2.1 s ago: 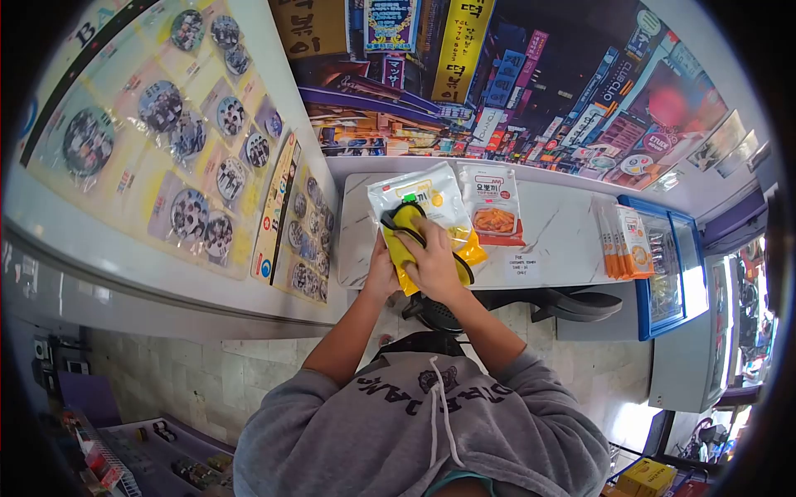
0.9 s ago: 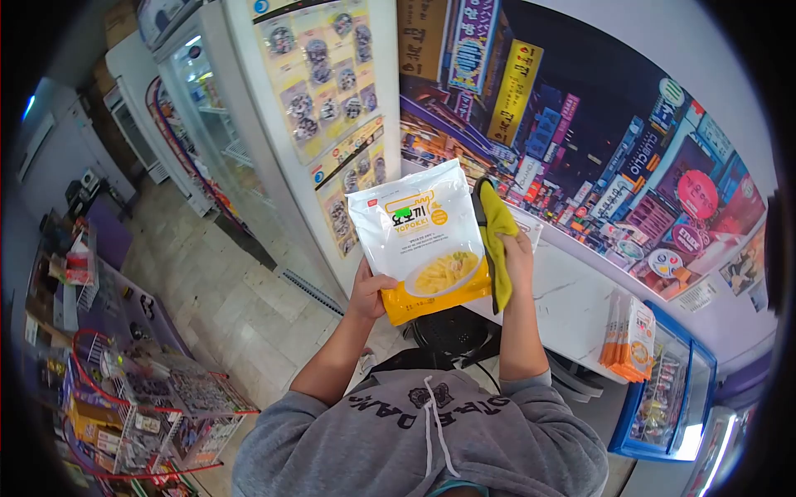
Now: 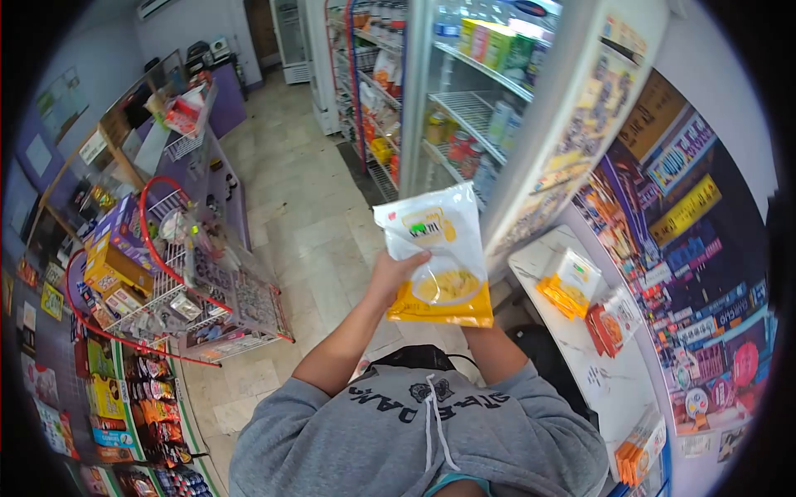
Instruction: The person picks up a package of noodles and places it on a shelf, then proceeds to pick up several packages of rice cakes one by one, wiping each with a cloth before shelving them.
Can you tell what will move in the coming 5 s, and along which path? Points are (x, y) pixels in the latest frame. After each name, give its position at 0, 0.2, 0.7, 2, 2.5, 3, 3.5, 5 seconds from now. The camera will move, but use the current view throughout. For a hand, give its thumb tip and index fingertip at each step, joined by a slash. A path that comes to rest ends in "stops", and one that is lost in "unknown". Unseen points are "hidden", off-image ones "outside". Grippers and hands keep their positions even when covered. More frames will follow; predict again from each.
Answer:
yellow cleaning cloth with dark trim: (465, 315) (409, 284) (378, 156) (395, 91) (396, 105) (409, 136) (421, 266) (561, 294)
white and yellow rice cake pouch: (435, 256) (355, 218) (329, 162) (419, 97) (432, 117) (413, 85) stops
white and yellow rice cake pouch: (570, 283) (570, 283) (570, 283) (570, 283) (570, 283) (570, 283) (570, 283) (536, 302)
left hand: (428, 256)/(424, 243) (346, 220)/(341, 209) (303, 159)/(307, 157) (407, 91)/(410, 89) (422, 105)/(428, 97) (392, 82)/(390, 77) (462, 220)/(467, 219) (508, 312)/(539, 301)
right hand: (473, 248)/(451, 238) (413, 230)/(393, 226) (357, 164)/(362, 152) (387, 93)/(395, 91) (388, 106)/(398, 106) (404, 134)/(413, 137) (428, 269)/(434, 272) (555, 309)/(572, 281)

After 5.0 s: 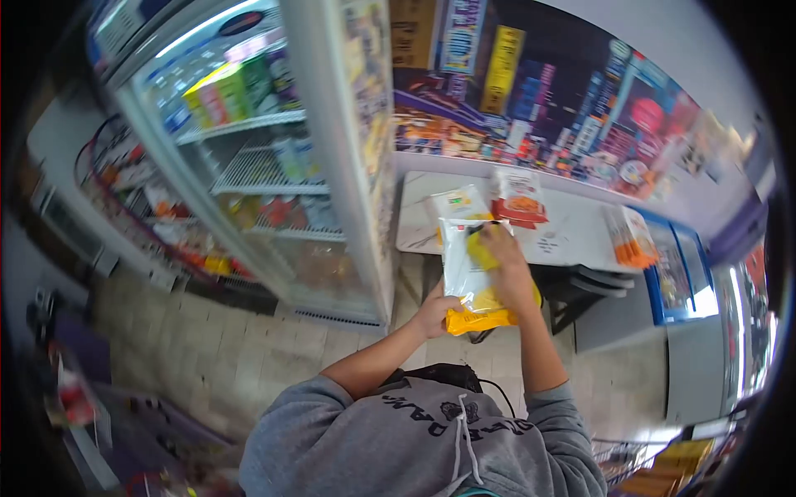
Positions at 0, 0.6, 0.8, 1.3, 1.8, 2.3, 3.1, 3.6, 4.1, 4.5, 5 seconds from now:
yellow cleaning cloth with dark trim: (485, 252) (348, 297) (307, 300) (228, 288) (204, 292) (190, 237) (200, 247) (203, 255) (264, 307) (363, 387) (481, 346)
white and yellow rice cake pouch: (473, 278) (329, 270) (243, 288) (199, 310) (170, 308) (154, 246) (206, 196) (212, 197) (185, 203) stops
left hand: (461, 309)/(471, 273) (330, 328)/(323, 286) (251, 318)/(250, 292) (205, 325)/(210, 311) (172, 320)/(174, 314) (153, 259)/(152, 252) (200, 196)/(193, 186) (205, 200)/(200, 195) (210, 244)/(205, 233) (365, 301)/(370, 292) (452, 224)/(445, 231)
right hand: (492, 267)/(484, 235) (350, 322)/(321, 299) (322, 319)/(306, 297) (231, 299)/(221, 294) (202, 295)/(194, 299) (200, 225)/(193, 225) (205, 247)/(206, 238) (207, 257)/(210, 247) (274, 325)/(276, 302) (377, 409)/(382, 384) (499, 365)/(503, 342)

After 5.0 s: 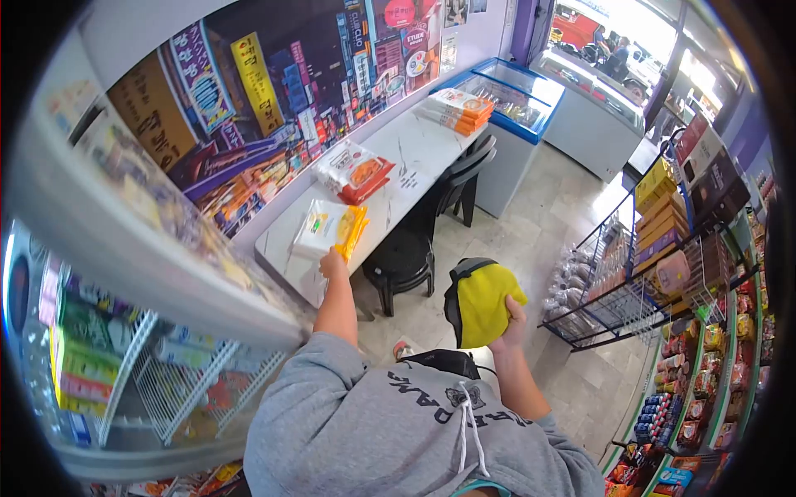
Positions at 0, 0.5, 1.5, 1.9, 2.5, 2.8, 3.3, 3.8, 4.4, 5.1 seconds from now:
yellow cleaning cloth with dark trim: (484, 302) (473, 224) (466, 179) (461, 299) (326, 488) (267, 491) (204, 479) (201, 486) (210, 487) (219, 489)
white and yellow rice cake pouch: (331, 230) (335, 223) (497, 218) (410, 323) outside outside outside (157, 457) (152, 475) (155, 451)
left hand: (333, 245)/(333, 255) (328, 238)/(324, 239) (477, 258)/(445, 230) (395, 334)/(380, 326) outside outside outside (169, 464)/(160, 456) (154, 473)/(147, 472) (172, 455)/(171, 450)
right hand: (511, 297)/(492, 281) (493, 214)/(474, 204) (474, 196)/(460, 179) (454, 287)/(427, 292) (316, 487)/(308, 491) (262, 491)/(256, 491) (201, 477)/(197, 472) (197, 483)/(192, 474) unknown

